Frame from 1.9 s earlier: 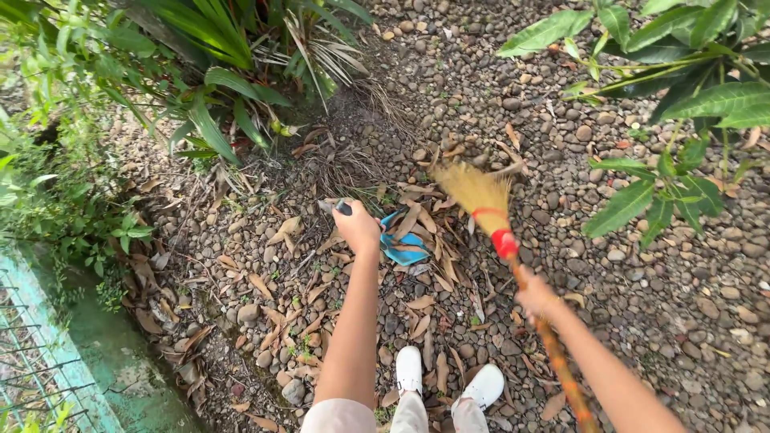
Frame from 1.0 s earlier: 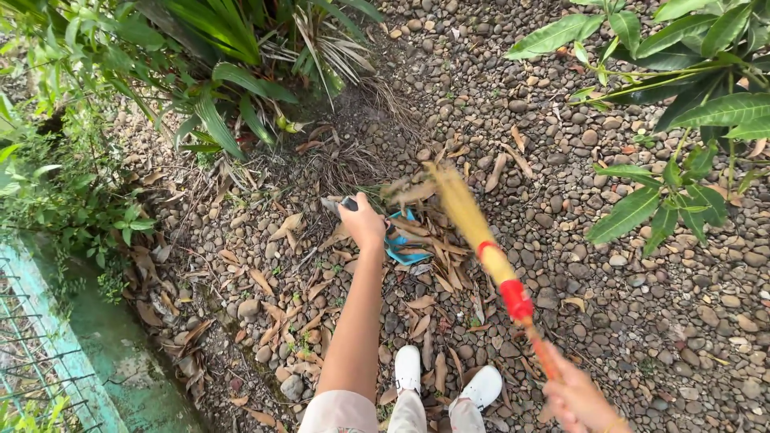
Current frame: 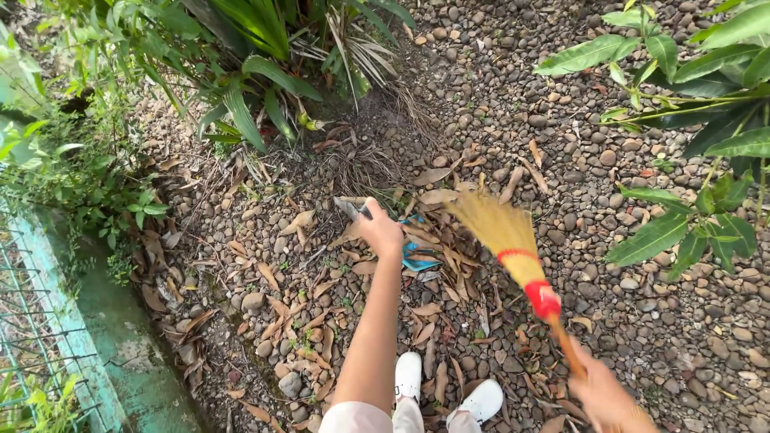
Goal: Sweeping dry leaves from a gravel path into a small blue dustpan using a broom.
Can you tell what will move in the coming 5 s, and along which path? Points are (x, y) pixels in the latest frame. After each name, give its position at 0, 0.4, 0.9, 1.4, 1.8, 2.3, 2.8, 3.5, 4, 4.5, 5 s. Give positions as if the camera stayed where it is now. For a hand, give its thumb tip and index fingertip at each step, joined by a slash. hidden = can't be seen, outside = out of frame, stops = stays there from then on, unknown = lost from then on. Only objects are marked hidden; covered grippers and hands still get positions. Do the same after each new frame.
straw broom with red collar and wooden handle: (543, 298) (499, 206) (510, 262) (527, 274) (542, 284) (480, 322) (510, 325) (496, 279) (521, 327) (567, 242) (538, 312)
blue dustpan with long black handle: (415, 245) (413, 244) (417, 238) (427, 239) (430, 241) (424, 242) (425, 246) (424, 244) (428, 245) stops
bunch of dry brown leaves: (438, 237) (434, 236) (437, 236) (449, 237) (460, 238) (443, 243) (445, 243) (438, 241) stops
left hand: (367, 198)/(380, 211) (375, 204)/(378, 213) (372, 195)/(372, 201) (379, 186)/(375, 190) (370, 195)/(374, 205) (382, 195)/(382, 203) (374, 199)/(373, 202) (363, 191)/(361, 194) (367, 183)/(365, 183) (377, 193)/(381, 192) (377, 184)/(374, 183)
right hand: (568, 381)/(571, 334) (521, 253)/(513, 229) (542, 314)/(531, 278) unknown

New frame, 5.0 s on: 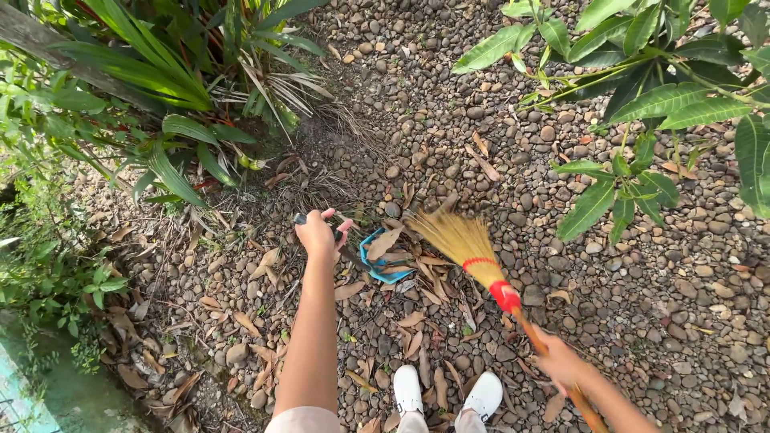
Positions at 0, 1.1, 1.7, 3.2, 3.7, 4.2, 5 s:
straw broom with red collar and wooden handle: (505, 296) (451, 303) (430, 332) (488, 363) hidden hidden outside
blue dustpan with long black handle: (383, 256) (380, 261) (361, 257) (440, 301) (557, 353) outside outside
left hand: (316, 212)/(315, 211) (319, 209)/(327, 208) (312, 244)/(331, 250) (383, 373)/(375, 377) (481, 384)/(475, 384) outside outside
right hand: (542, 363)/(533, 319) (476, 367)/(476, 329) (456, 404)/(454, 362) outside/(499, 418) unknown

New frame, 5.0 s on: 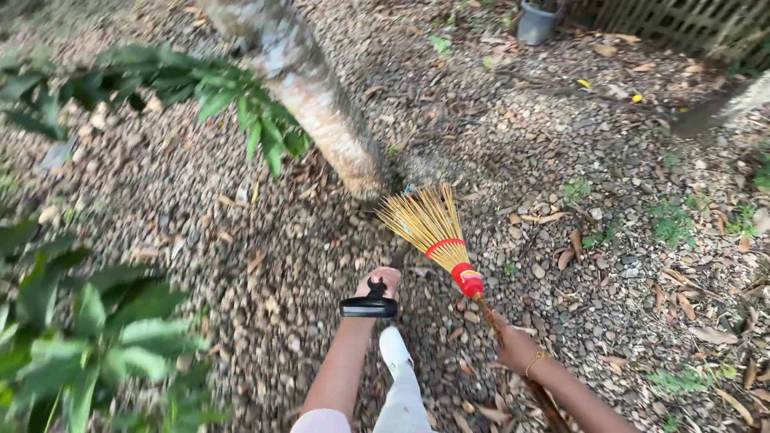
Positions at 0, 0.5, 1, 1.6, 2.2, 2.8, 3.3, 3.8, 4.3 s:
straw broom with red collar and wooden handle: (468, 280) (438, 153) (449, 114) (471, 62) (433, 23) (385, 2) (356, 4) outside outside
blue dustpan with long black handle: (401, 251) (386, 126) (398, 96) (422, 42) (387, 10) outside outside outside outside
left hand: (379, 266)/(372, 272) (369, 139)/(363, 145) (387, 104)/(383, 109) (410, 53)/(405, 58) (383, 22)/(379, 26) (341, 4)/(343, 6) (321, 6)/(321, 11) outside outside
right hand: (502, 351)/(493, 310) (462, 207)/(454, 175) (473, 153)/(463, 129) (501, 100)/(490, 78) (463, 55)/(451, 36) (420, 28)/(404, 13) (393, 19)/(376, 9) outside outside

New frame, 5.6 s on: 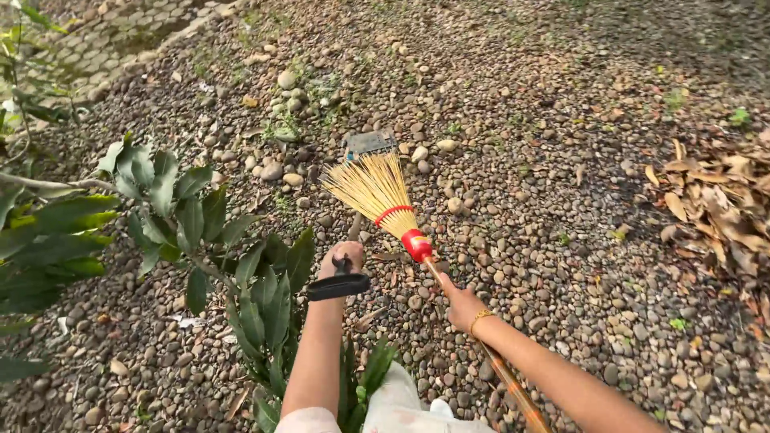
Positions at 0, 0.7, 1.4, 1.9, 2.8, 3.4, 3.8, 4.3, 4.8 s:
straw broom with red collar and wooden handle: (417, 245) (347, 124) (383, 50) (439, 28) (557, 39) (691, 66) outside outside outside
blue dustpan with long black handle: (357, 221) (301, 100) (347, 22) outside outside (694, 21) outside outside outside
left hand: (346, 240)/(340, 247) (292, 116)/(286, 121) (337, 33)/(331, 38) (402, 9)/(397, 10) (540, 0)/outside (670, 24)/(664, 24) (760, 14)/(751, 9) outside outside
right hand: (457, 309)/(443, 272) (373, 168)/(366, 145) (395, 91)/(393, 69) (435, 67)/(442, 51) (520, 67)/(545, 58) (648, 96)/(674, 86) (724, 83)/(761, 78) outside outside

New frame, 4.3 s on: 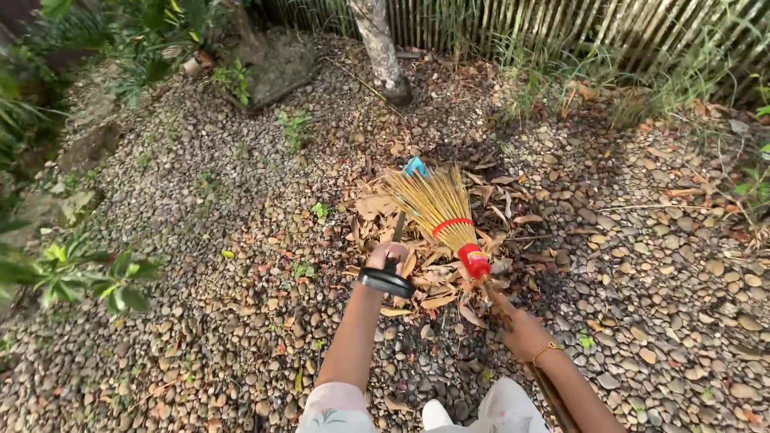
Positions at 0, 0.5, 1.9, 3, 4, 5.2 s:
straw broom with red collar and wooden handle: (474, 261) (500, 228) (560, 221) (512, 228) outside outside
blue dustpan with long black handle: (403, 210) (417, 185) (451, 141) (442, 159) (656, 220) outside
bunch of dry brown leaves: hidden (434, 204) (432, 235) stops
left hand: (395, 252)/(390, 258) (420, 228)/(415, 231) (421, 246)/(419, 248) (434, 249)/(434, 253) (555, 293)/(546, 294) outside
right hand: (507, 335)/(498, 294) (519, 288)/(520, 257) (580, 267)/(573, 263) (540, 281)/(552, 297) outside outside

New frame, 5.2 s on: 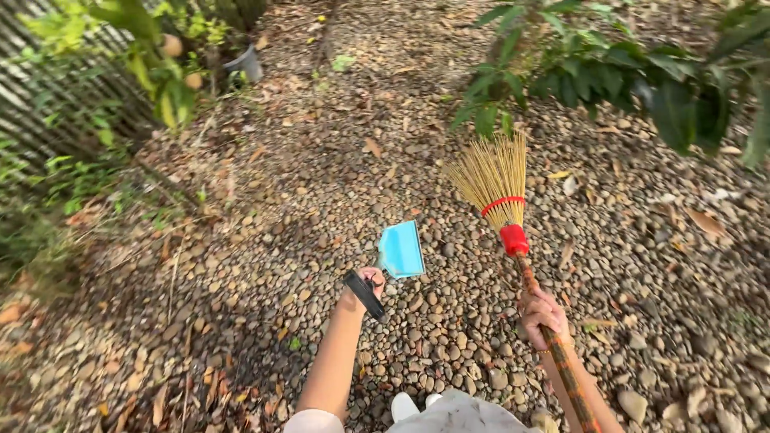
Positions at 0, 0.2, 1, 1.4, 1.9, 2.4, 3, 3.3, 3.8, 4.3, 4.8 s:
straw broom with red collar and wooden handle: (514, 241) (533, 256) (565, 226) (530, 173) (477, 118) (459, 64) (432, 29) (421, 48) (415, 41) (397, 29) (406, 51)
blue dustpan with long black handle: (398, 250) (417, 257) (464, 227) (475, 170) (418, 129) (414, 83) (396, 60) (370, 99) (373, 131) (395, 115) (402, 64)
left hand: (370, 268)/(368, 275) (389, 267)/(384, 272) (448, 226)/(450, 227) (440, 182)/(440, 184) (404, 130)/(406, 127) (397, 81)/(401, 74) (383, 89)/(381, 92) (383, 125)/(387, 123) (399, 143)/(403, 141) (409, 129)/(411, 128) (406, 84)/(401, 80)
right hand: (542, 288)/(535, 285) (557, 309)/(562, 318) (589, 276)/(595, 285) (555, 216)/(562, 225) (495, 144)/(501, 150) (478, 86)/(487, 90) (453, 40)/(448, 42) (442, 53)/(436, 56) (437, 44)/(431, 46) (418, 28)/(414, 31) (432, 41)/(426, 47)

